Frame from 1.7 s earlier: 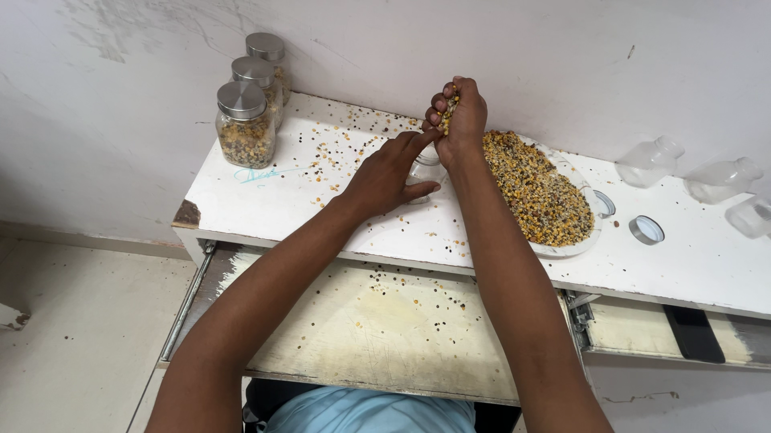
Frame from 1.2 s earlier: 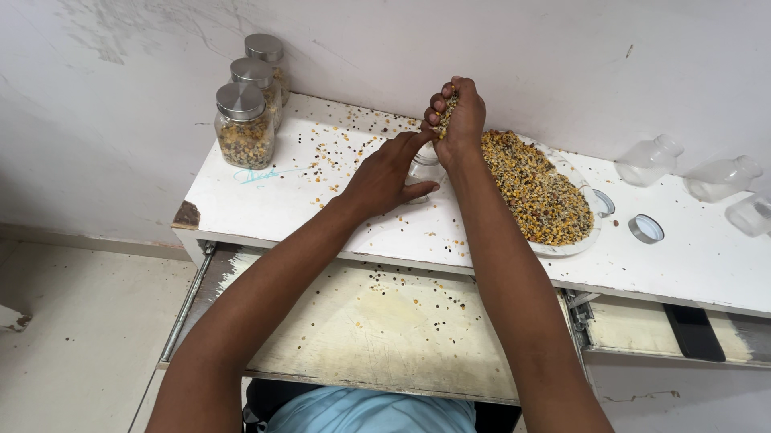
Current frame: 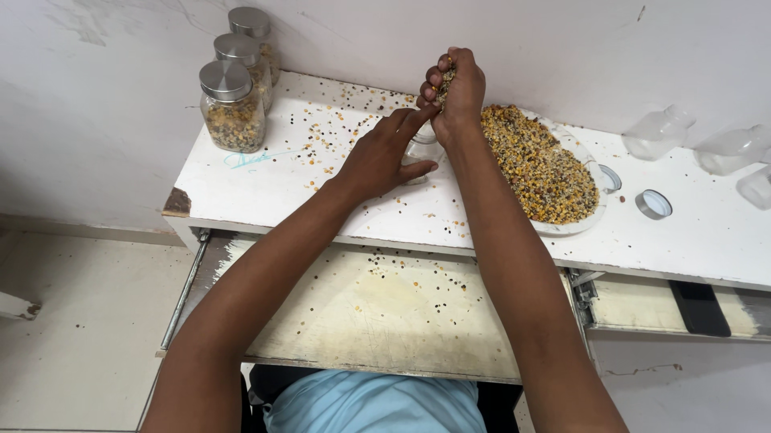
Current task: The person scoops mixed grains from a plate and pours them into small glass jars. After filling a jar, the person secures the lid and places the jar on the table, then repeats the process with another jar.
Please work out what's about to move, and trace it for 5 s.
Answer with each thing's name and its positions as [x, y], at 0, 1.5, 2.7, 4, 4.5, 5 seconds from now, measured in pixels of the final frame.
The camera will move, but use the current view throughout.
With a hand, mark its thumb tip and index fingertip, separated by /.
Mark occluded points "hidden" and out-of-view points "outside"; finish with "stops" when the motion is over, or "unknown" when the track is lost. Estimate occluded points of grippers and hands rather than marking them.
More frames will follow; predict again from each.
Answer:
left hand: [433, 167]/[432, 105] [434, 165]/[431, 106] [434, 167]/[433, 102] [434, 167]/[429, 104] [432, 167]/[417, 87] [434, 169]/[426, 93]

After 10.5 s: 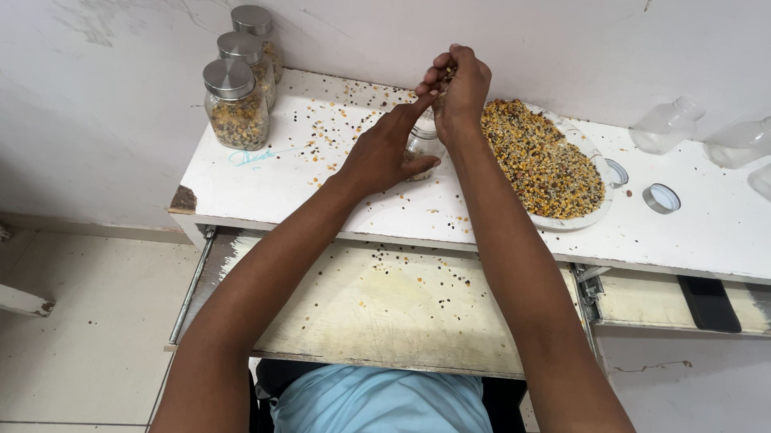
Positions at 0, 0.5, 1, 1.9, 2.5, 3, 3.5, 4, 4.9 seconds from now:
right hand: [456, 46]/[441, 64] [470, 43]/[435, 62] [469, 43]/[436, 65] [441, 68]/[434, 35] [451, 56]/[431, 40] [434, 73]/[438, 25] [428, 84]/[420, 45] [517, 93]/[507, 75] [545, 132]/[551, 155]

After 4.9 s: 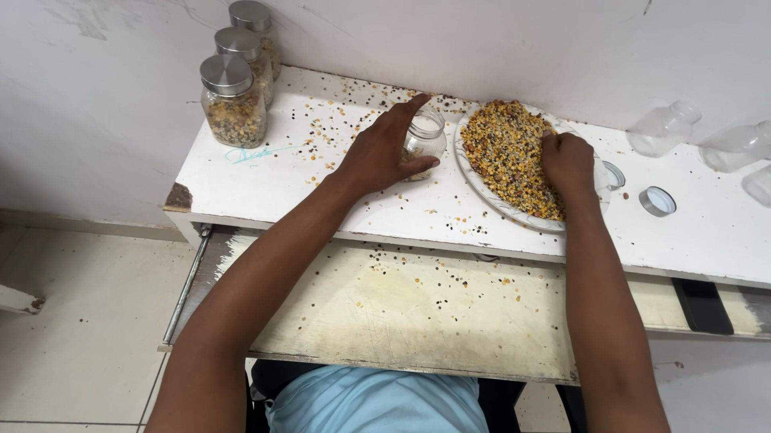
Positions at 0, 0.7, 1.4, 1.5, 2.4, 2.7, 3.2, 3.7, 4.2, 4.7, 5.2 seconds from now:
handful of mixed grains: hidden hidden [466, 85] [465, 87] [464, 91] [463, 91] [462, 93] [462, 94] [461, 96] [457, 97] [452, 101]
right hand: [545, 130]/[550, 153] [579, 109]/[588, 119] [469, 57]/[467, 66] [469, 58]/[466, 66] [468, 59]/[465, 70] [468, 61]/[464, 70] [469, 61]/[464, 71] [470, 61]/[464, 72] [469, 62]/[462, 72] [471, 64]/[458, 71] [466, 57]/[456, 73]

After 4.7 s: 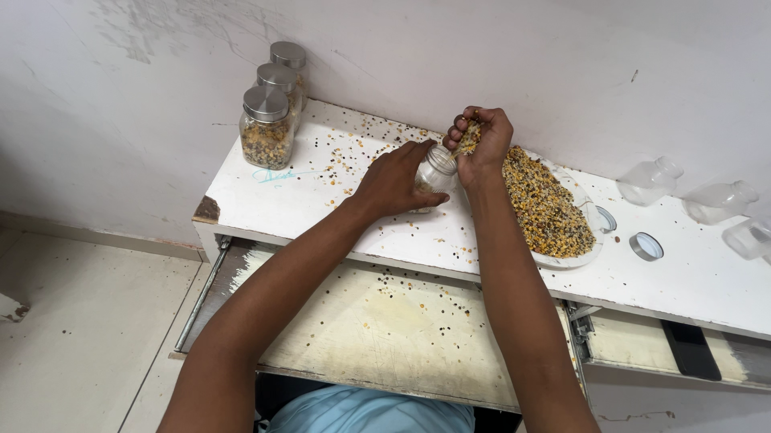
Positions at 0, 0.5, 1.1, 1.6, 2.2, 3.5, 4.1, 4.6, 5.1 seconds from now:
right hand: [483, 110]/[471, 116] [479, 104]/[469, 118] [479, 103]/[471, 120] [457, 112]/[452, 131] [460, 115]/[450, 122] [488, 201]/[497, 172] [487, 192]/[482, 176] [488, 191]/[489, 183] [486, 181]/[495, 185]

